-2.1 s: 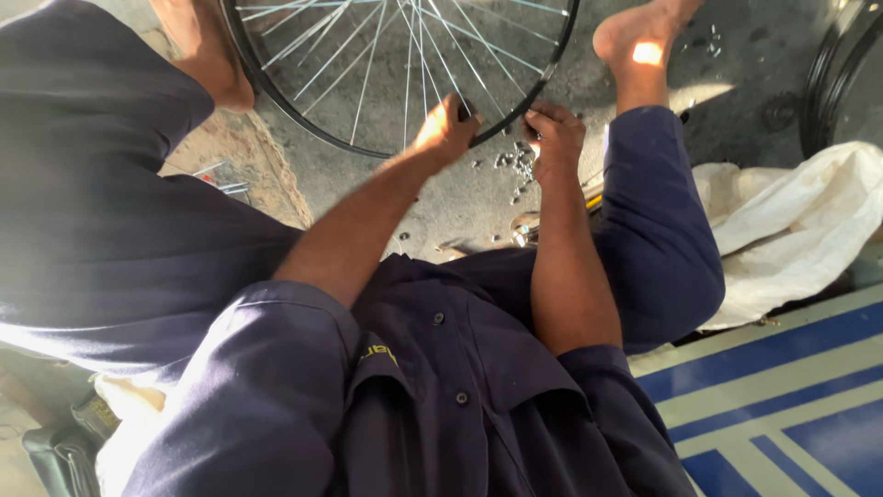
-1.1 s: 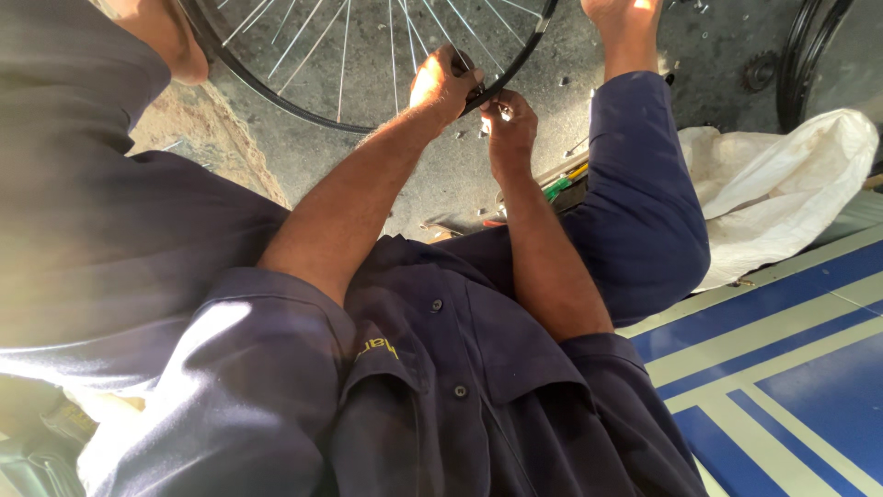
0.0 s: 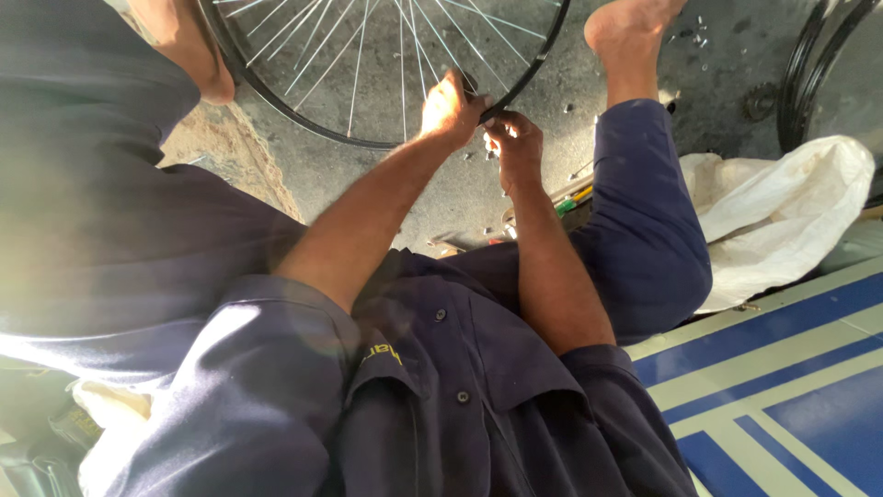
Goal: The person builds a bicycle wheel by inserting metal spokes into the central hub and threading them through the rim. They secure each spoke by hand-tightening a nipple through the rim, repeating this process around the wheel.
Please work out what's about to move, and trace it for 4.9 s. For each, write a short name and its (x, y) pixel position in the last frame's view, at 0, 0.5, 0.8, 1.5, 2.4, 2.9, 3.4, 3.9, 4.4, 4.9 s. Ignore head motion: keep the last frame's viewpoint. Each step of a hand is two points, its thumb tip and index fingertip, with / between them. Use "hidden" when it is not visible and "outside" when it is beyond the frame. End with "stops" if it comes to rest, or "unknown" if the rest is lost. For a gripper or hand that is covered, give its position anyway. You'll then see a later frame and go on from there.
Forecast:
black-rimmed spoked bicycle wheel: (386, 41) (384, 44) (383, 46) (378, 42) (379, 43) (389, 50) (376, 51) (398, 23) (394, 39) (383, 53)
left hand: (486, 102)/(469, 87) (487, 99)/(470, 87) (485, 99)/(467, 86) (487, 84)/(465, 77) (496, 102)/(483, 105) (465, 102)/(450, 95) (475, 86)/(466, 77) (480, 84)/(473, 67) (480, 89)/(473, 74) (477, 90)/(474, 76)
right hand: (485, 122)/(487, 118) (483, 120)/(488, 115) (483, 121)/(487, 118) (490, 116)/(490, 114) (497, 109)/(494, 114) (521, 96)/(515, 102) (496, 117)/(502, 119) (503, 115)/(504, 111) (508, 118)/(508, 117) (494, 125)/(497, 117)

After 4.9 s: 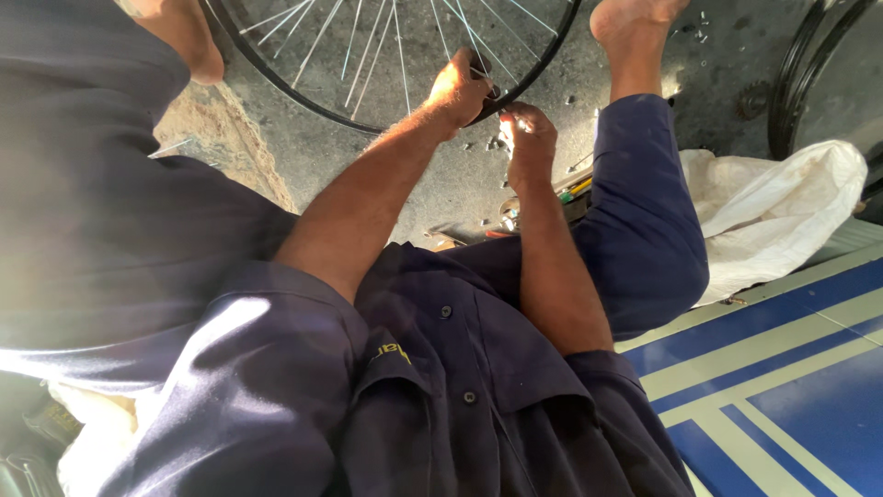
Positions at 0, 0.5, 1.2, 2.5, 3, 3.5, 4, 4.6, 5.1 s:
black-rimmed spoked bicycle wheel: (395, 37) (390, 42) (389, 45) (391, 42) (391, 5) outside outside outside outside
left hand: (489, 83)/(486, 68) (488, 83)/(483, 72) (489, 82)/(485, 73) (486, 85)/(480, 74) (480, 78)/(477, 68) (473, 78)/(460, 64) (461, 31)/(438, 22) outside outside
right hand: (504, 120)/(507, 111) (501, 116)/(499, 112) (495, 111)/(498, 108) (496, 113)/(495, 109) (495, 112)/(501, 104) (501, 103)/(497, 102) (480, 85)/(486, 71) (469, 83)/(479, 64) (463, 80)/(472, 70)

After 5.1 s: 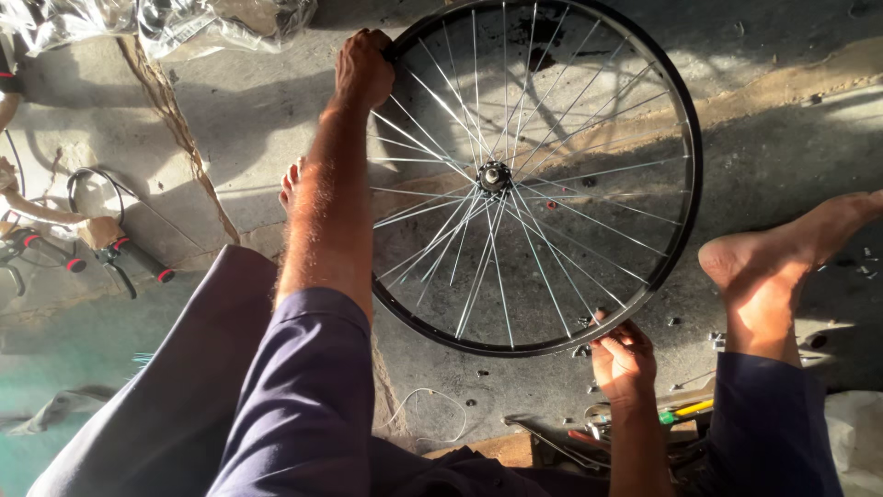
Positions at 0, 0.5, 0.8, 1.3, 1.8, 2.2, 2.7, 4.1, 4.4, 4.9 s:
black-rimmed spoked bicycle wheel: (497, 178) (493, 186) (501, 189) (504, 192) (480, 158) (498, 185) (502, 208) (497, 215) (497, 216) (499, 223)
left hand: (385, 56)/(387, 39) (419, 40)/(430, 25) (422, 42)/(443, 25) (490, 25)/(506, 3) (562, 107)/(576, 101) (620, 301)/(634, 293) (609, 323)/(616, 319) (609, 326)/(616, 323) (612, 318)/(618, 313) (561, 288)/(593, 291)
right hand: (605, 335)/(616, 333) (606, 339)/(614, 323) (608, 341)/(615, 324) (612, 343)/(619, 326) (599, 314)/(606, 305) (608, 329)/(618, 314) (613, 326)/(620, 317) (612, 329)/(618, 318) (613, 329)/(621, 319) (617, 324)/(626, 316)

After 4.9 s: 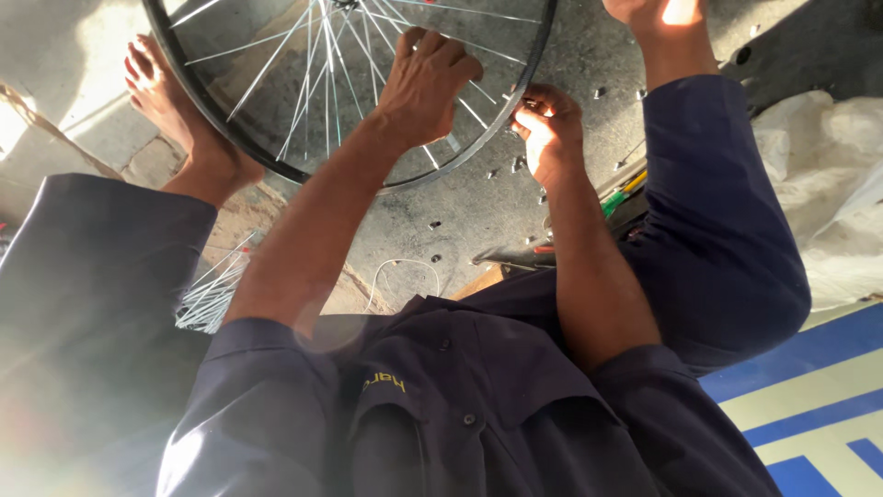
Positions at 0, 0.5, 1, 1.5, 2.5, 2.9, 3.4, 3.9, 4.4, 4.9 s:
black-rimmed spoked bicycle wheel: (348, 44) (340, 47) (342, 50) (340, 50) outside outside outside (350, 13) (332, 22) (326, 5)
left hand: (443, 91)/(473, 77) (492, 90)/(491, 89) (495, 94)/(501, 93) (497, 93)/(500, 96) (503, 98)/(503, 78) (501, 87)/(506, 72) (502, 74)/(505, 61) (489, 87)/(479, 80) (502, 79)/(493, 83) (502, 87)/(495, 86)
right hand: (516, 108)/(520, 94) (518, 106)/(523, 94) (518, 104)/(523, 95) (515, 105)/(519, 95) (521, 107)/(516, 96) (522, 107)/(519, 93) (519, 96)/(519, 79) (533, 109)/(528, 87) (537, 104)/(534, 82) (531, 97)/(525, 78)

